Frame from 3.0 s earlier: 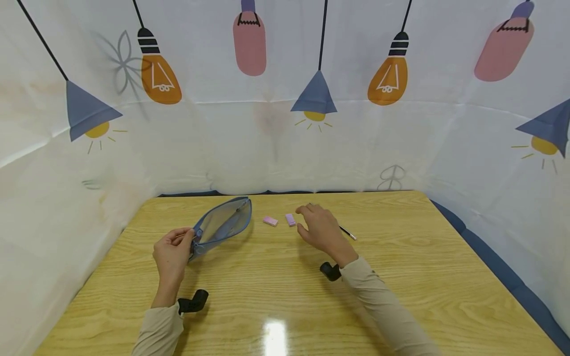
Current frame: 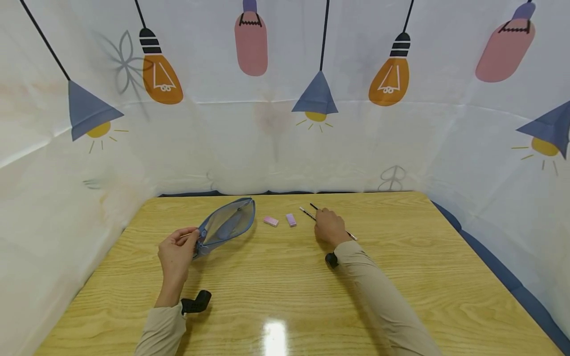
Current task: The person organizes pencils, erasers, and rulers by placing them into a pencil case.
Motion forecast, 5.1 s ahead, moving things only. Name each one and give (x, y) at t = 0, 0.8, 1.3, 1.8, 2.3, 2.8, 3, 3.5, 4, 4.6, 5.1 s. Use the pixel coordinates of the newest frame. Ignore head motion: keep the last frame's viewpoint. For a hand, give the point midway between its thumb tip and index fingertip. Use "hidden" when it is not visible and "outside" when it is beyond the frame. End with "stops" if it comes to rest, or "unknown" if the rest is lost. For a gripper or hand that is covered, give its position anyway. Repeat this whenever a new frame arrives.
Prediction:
black pencil with white eraser tip: (314, 220) (315, 221) (316, 220) (318, 220) (319, 219) (323, 217) (323, 217) (322, 215) (326, 216) (326, 216) (321, 216)

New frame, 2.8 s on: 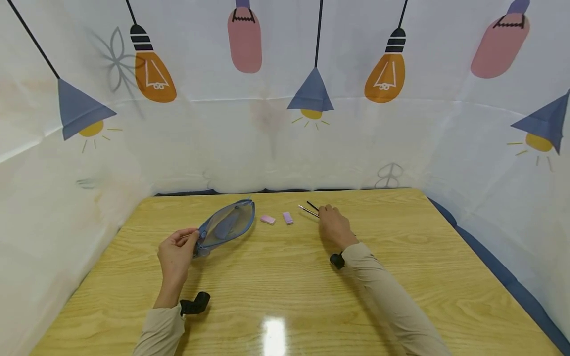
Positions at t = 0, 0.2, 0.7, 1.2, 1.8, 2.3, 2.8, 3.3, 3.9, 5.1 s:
black pencil with white eraser tip: (317, 216) (317, 215) (317, 213) (320, 214) (319, 215) (314, 214) (308, 215) (304, 216) (298, 217) (275, 227)
right hand: (323, 219) (323, 220) (322, 220) (323, 220) (319, 219) (314, 219) (308, 218) (303, 218) (295, 220) (274, 230)

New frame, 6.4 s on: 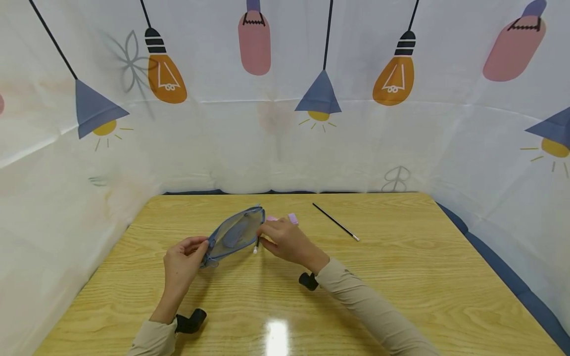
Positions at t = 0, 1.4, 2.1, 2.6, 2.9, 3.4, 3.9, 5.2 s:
black pencil with white eraser tip: (259, 238) (248, 241) (248, 238) (244, 238) (243, 239) (238, 239) (233, 241) (230, 235)
right hand: (257, 241) (246, 241) (244, 240) (243, 239) (241, 240) (236, 240) (232, 240) (233, 237)

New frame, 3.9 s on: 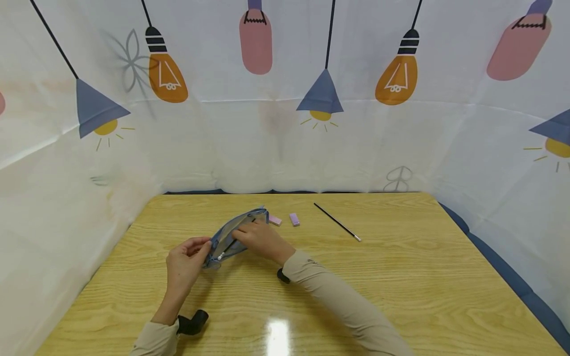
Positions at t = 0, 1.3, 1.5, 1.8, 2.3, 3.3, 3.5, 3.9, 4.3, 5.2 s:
black pencil with white eraser tip: (234, 241) (231, 235) (232, 235) (232, 234) (233, 232) stops
right hand: (234, 240) (235, 237) (236, 237) (237, 237) (240, 232) (255, 229) (258, 228) (265, 225) (272, 221) (285, 218)

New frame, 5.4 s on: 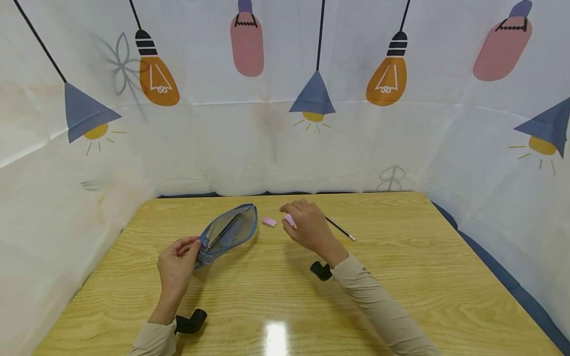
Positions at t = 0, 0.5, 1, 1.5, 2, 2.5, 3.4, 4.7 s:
right hand: (282, 217) (289, 216) (298, 216) (307, 215) (317, 213) (324, 214) (329, 218) (334, 222)

